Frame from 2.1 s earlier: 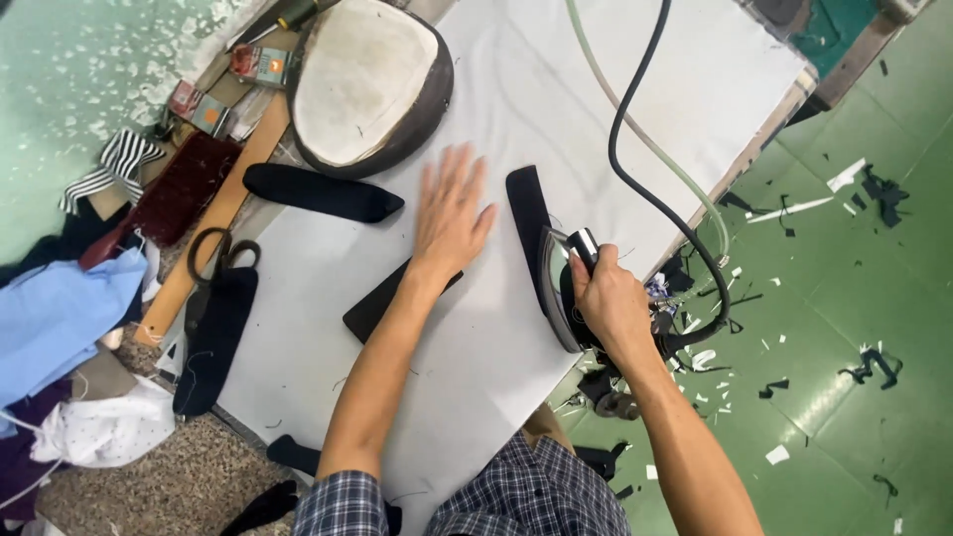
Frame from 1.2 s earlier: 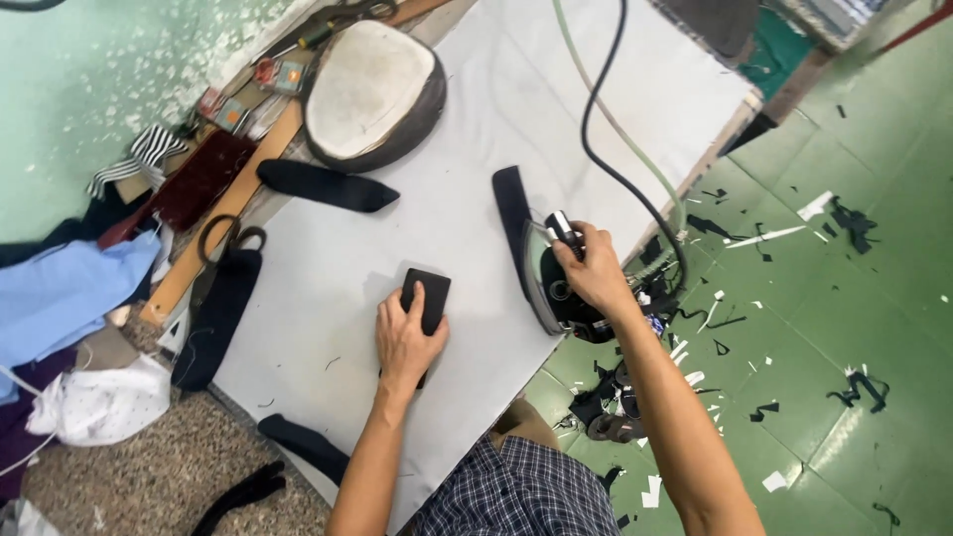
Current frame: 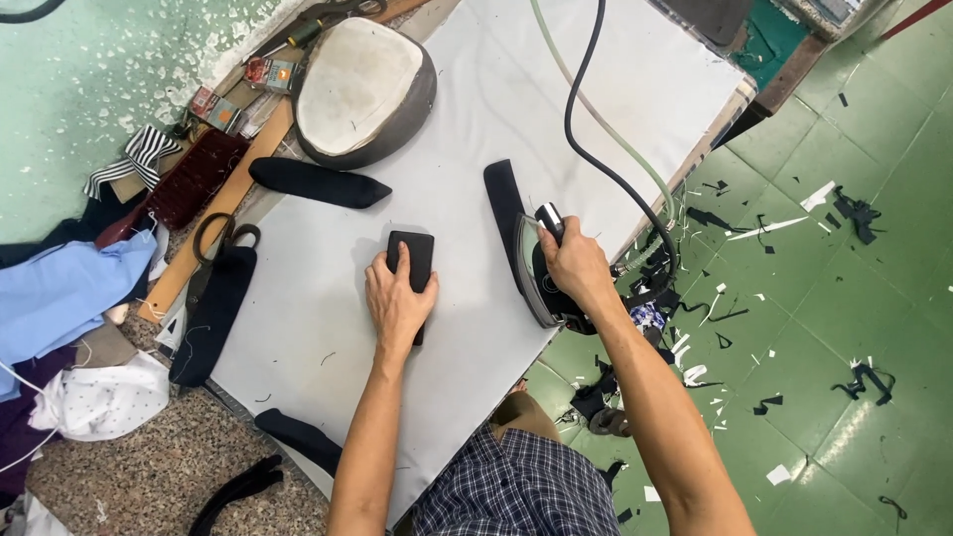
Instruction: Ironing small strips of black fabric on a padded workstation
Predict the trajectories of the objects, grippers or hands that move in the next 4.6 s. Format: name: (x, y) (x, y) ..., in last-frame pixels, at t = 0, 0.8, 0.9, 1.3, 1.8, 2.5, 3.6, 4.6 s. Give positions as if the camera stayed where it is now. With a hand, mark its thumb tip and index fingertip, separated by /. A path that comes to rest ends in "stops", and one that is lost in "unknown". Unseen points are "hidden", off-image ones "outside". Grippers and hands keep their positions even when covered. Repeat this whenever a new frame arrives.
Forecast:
black and chrome steam iron: (554, 277) (543, 258) (531, 234) (503, 147) (508, 141) (616, 67) (613, 49) (612, 73)
dark rectangular pressing block: (405, 283) (454, 310) (492, 312) (519, 234) (525, 238) (504, 166) (503, 166) (528, 211)
left hand: (432, 276)/(404, 246) (477, 324)/(455, 288) (518, 324)/(498, 290) (547, 236)/(521, 218) (549, 243)/(524, 223) (526, 172)/(506, 153) (527, 172)/(507, 151) (549, 210)/(526, 194)
right hand: (539, 232)/(557, 234) (524, 223)/(549, 218) (511, 206)/(534, 198) (471, 130)/(487, 115) (477, 128)/(490, 115) (642, 102)/(641, 43) (619, 25)/(621, 1) (600, 44)/(610, 11)

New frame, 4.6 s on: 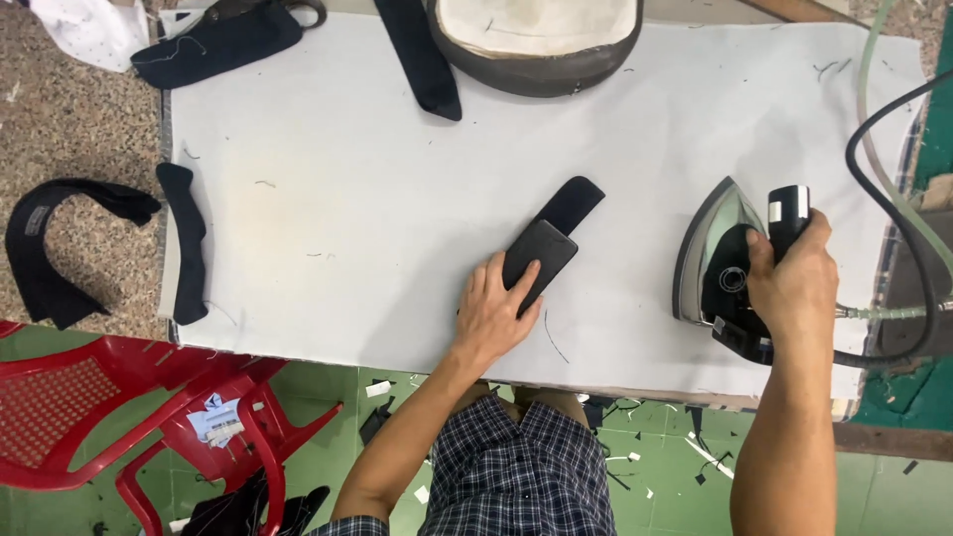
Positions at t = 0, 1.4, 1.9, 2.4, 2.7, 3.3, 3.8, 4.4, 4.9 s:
black and chrome steam iron: (734, 268) (732, 268) (729, 270) (624, 295) (557, 303) (538, 295) (551, 299) (524, 296) (500, 285)
dark rectangular pressing block: (524, 275) (336, 214) (336, 214) (338, 207) (287, 182) (257, 183) stops
black fabric cuff strip: (558, 217) (547, 291) (548, 301) (481, 284) (481, 284) (481, 284) (484, 292) (484, 293) (476, 292)
left hand: (538, 297)/(536, 263) (544, 252)/(538, 209) (482, 268)/(465, 267) (373, 242)/(344, 205) (301, 211)/(291, 179) (377, 250)/(381, 246) (426, 273)/(413, 264) (438, 264)/(435, 263) (440, 266)/(431, 267)
right hand: (759, 234)/(811, 217) (758, 233)/(804, 217) (760, 223)/(827, 212) (616, 302)/(650, 262) (538, 333)/(537, 300) (521, 334)/(517, 295) (521, 343)/(532, 301) (490, 348)/(495, 299) (464, 330)/(479, 286)

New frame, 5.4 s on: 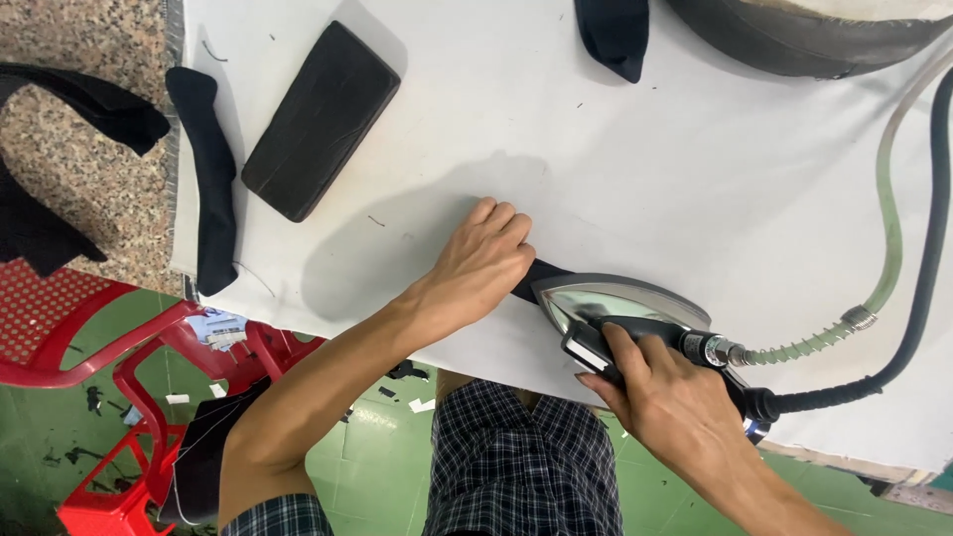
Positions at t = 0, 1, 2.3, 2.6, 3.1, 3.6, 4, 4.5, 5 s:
black and chrome steam iron: (637, 328) (606, 314) (639, 342) (656, 349) (649, 346) (645, 342) (604, 321) (593, 303) (546, 303)
dark rectangular pressing block: (320, 121) (320, 121) (320, 121) (320, 121) (320, 121) (320, 121) (320, 121) (341, 115) (426, 366)
left hand: (476, 255)/(501, 272) (484, 249)/(507, 251) (515, 256)/(521, 256) (516, 259)/(518, 254) (464, 244)/(491, 264) (475, 241)/(500, 256) (484, 246)/(517, 238) (430, 130)/(363, 26) (462, 379)/(427, 351)
right hand: (587, 382)/(612, 327) (547, 368)/(573, 317) (593, 386)/(613, 331) (606, 397)/(631, 339) (702, 445)/(684, 408) (596, 401)/(615, 334) (540, 374)/(575, 319) (549, 346)/(587, 308) (513, 314)/(546, 263)

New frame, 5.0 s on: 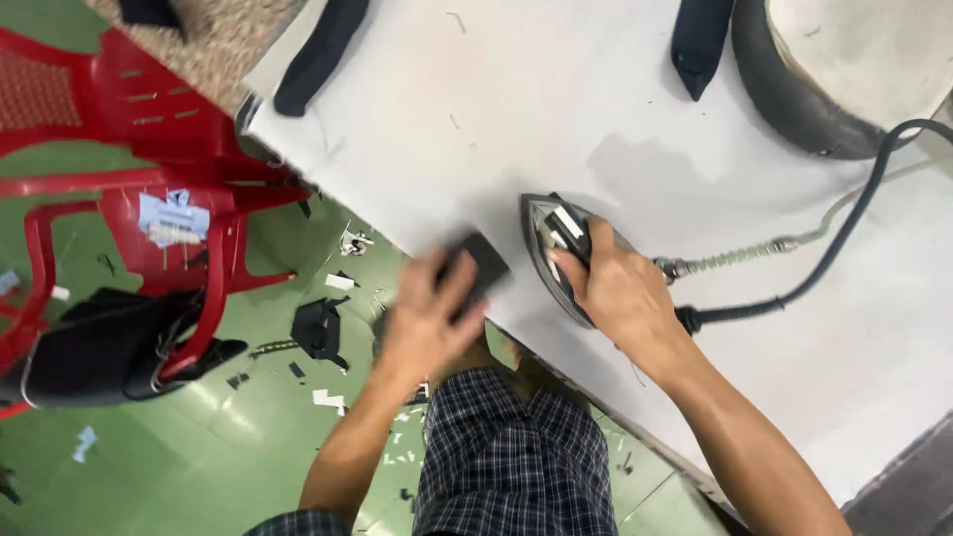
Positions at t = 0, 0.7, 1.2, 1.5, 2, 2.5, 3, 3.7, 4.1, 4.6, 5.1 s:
black and chrome steam iron: (581, 261) (581, 260) (580, 258) (583, 259) (582, 256) (583, 257) (652, 218) (817, 393) (805, 384) stops
dark rectangular pressing block: (444, 289) (639, 364) (639, 365) (642, 364) (640, 362) (638, 365) (600, 296) (574, 264) (574, 262) (576, 245) (565, 214)
left hand: (481, 303)/(471, 259) (654, 389)/(693, 386) (640, 409)/(694, 387) (643, 409)/(694, 386) (644, 409)/(696, 385) (641, 406)/(693, 387) (615, 314)/(658, 308) (551, 285)/(618, 258) (530, 271)/(616, 257) (533, 252)/(624, 241) (543, 243)/(606, 208)
right hand: (556, 255)/(589, 233) (554, 240)/(580, 219) (552, 237)/(579, 217) (554, 238)/(580, 216) (551, 241)/(578, 217) (552, 243)/(576, 221) (620, 193)/(658, 176) (844, 382)/(894, 356) (762, 425)/(878, 394) (809, 354)/(842, 354) (811, 354)/(843, 353)

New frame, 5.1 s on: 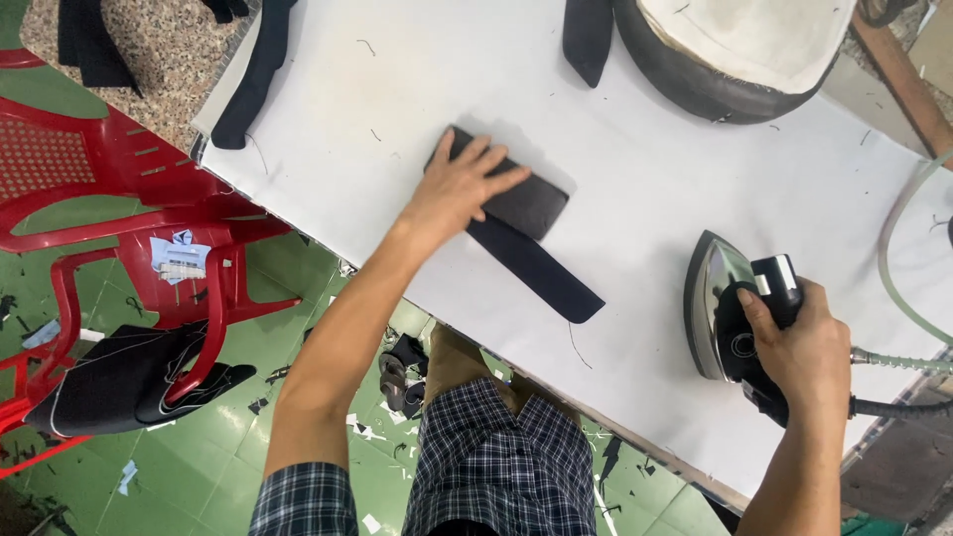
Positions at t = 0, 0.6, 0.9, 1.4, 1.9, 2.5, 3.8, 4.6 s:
black and chrome steam iron: (744, 320) (745, 321) (747, 322) (748, 320) (746, 318) (746, 315) (435, 223) (432, 222)
dark rectangular pressing block: (497, 185) (483, 95) (483, 95) (483, 95) (483, 95) (483, 95) (483, 95) (453, 100)
black fabric cuff strip: (533, 266) (531, 254) (507, 245) (438, 223) (466, 246) (468, 246) hidden hidden
left hand: (476, 214)/(528, 171) (481, 212)/(459, 201) (456, 195)/(444, 186) (513, 265)/(514, 271) (542, 317)/(542, 268) (544, 323)/(543, 267) (306, 207)/(275, 160) (445, 135)/(476, 83)
right hand: (746, 292)/(789, 289) (749, 291)/(791, 291) (749, 289)/(793, 288) (750, 289)/(801, 287) (738, 371)/(825, 333) (771, 293)/(767, 303) (390, 239)/(413, 204) (381, 236)/(395, 195)

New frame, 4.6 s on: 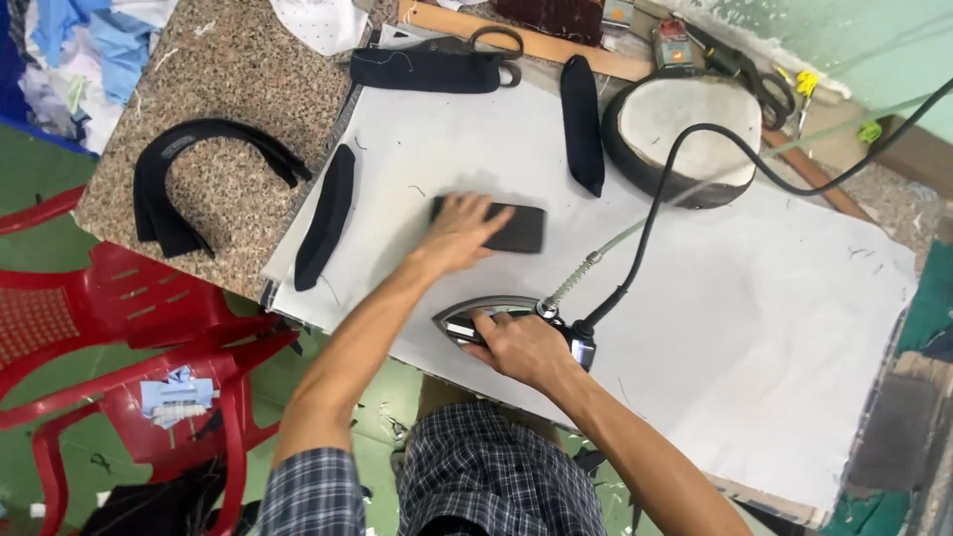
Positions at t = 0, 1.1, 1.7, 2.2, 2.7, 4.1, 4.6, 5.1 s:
black and chrome steam iron: (503, 328) (515, 345) (623, 382) (736, 347) (741, 355) stops
dark rectangular pressing block: (490, 225) (395, 374) (486, 340) (544, 348) (542, 349) (605, 378) (477, 327) (622, 375)
left hand: (490, 253)/(510, 211) (409, 373)/(386, 343) (500, 371)/(519, 335) (563, 391)/(575, 350) (560, 394)/(573, 347) (497, 369)/(478, 316) (450, 377)/(406, 322) (491, 365)/(473, 321)
right hand: (470, 349)/(474, 312) (476, 356)/(487, 330) (595, 399)/(604, 376) (752, 341)/(784, 316) (590, 413)/(610, 386) (585, 398)/(586, 365) (459, 347)/(445, 324) (598, 392)/(608, 365)

